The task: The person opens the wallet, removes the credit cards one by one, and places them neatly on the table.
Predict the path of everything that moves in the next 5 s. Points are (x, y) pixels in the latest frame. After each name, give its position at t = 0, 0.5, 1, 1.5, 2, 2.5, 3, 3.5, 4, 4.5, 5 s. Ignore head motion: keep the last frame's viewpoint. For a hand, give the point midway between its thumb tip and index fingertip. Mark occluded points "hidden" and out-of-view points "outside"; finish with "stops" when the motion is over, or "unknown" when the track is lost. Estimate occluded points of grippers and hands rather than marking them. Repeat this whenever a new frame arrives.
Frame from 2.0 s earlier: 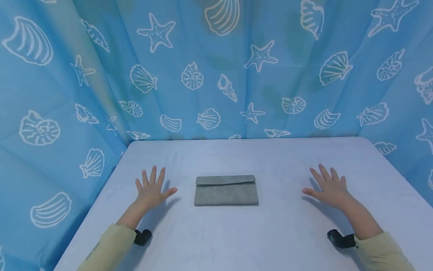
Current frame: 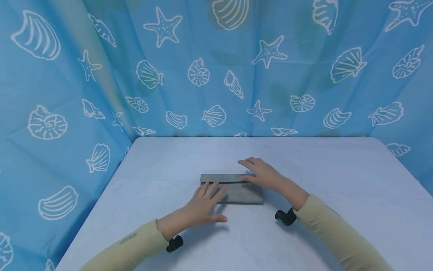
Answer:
left hand: (230, 200) (230, 207) (229, 209) (229, 210) (228, 212) (227, 212) (224, 200) (211, 185) (210, 182) (206, 176) (201, 188)
right hand: (242, 169) (232, 176) (230, 180) (232, 177) (234, 167) (254, 162) (257, 169) stops

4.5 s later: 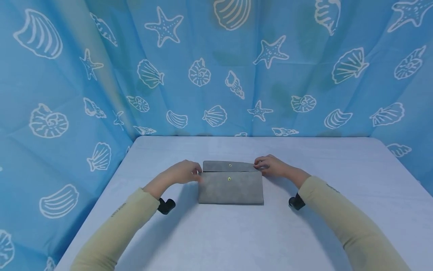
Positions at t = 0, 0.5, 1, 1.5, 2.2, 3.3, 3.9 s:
gray trifold wallet: (231, 186) (231, 187) (232, 190) (232, 197) stops
left hand: (207, 176) (202, 187) (202, 208) (208, 209) (208, 212) (214, 179) (213, 178)

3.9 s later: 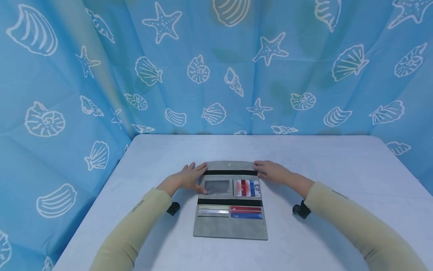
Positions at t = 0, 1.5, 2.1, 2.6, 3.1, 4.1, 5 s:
white credit card: (257, 188) (256, 188) (256, 189) (257, 190) (256, 190) (261, 191) (274, 191)
right hand: (256, 170) (257, 185) (257, 186) (257, 188) (257, 186) (267, 185) (283, 185)

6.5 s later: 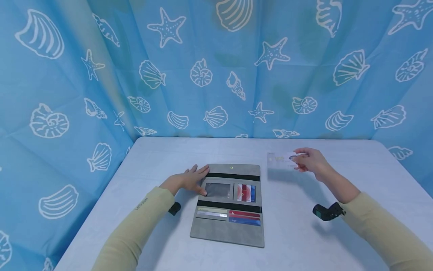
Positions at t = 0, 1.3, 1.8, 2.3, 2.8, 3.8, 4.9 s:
white credit card: (283, 160) (274, 156) (274, 160) stops
right hand: (294, 153) (285, 151) (285, 154) (282, 158) (281, 158) (281, 159) (266, 176)

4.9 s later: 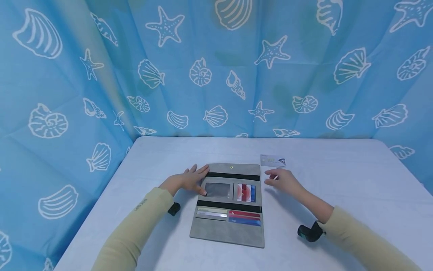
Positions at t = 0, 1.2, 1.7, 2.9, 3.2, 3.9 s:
blue VIP card: hidden (253, 193) (255, 193) (263, 195) (266, 195) (273, 195)
right hand: (266, 175) (254, 187) (258, 187) (271, 188) (275, 188) (284, 187)

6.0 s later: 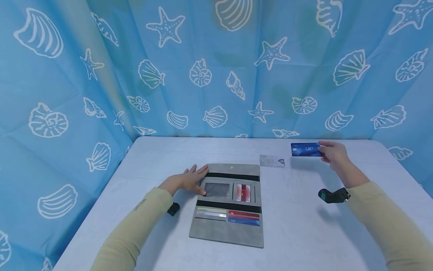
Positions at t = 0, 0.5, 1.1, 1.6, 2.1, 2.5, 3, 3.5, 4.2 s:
blue VIP card: (307, 150) (306, 157) (304, 162) stops
right hand: (320, 144) (318, 152) (314, 158) (311, 160) (311, 160) (310, 162) (312, 163) (317, 165) (284, 170)

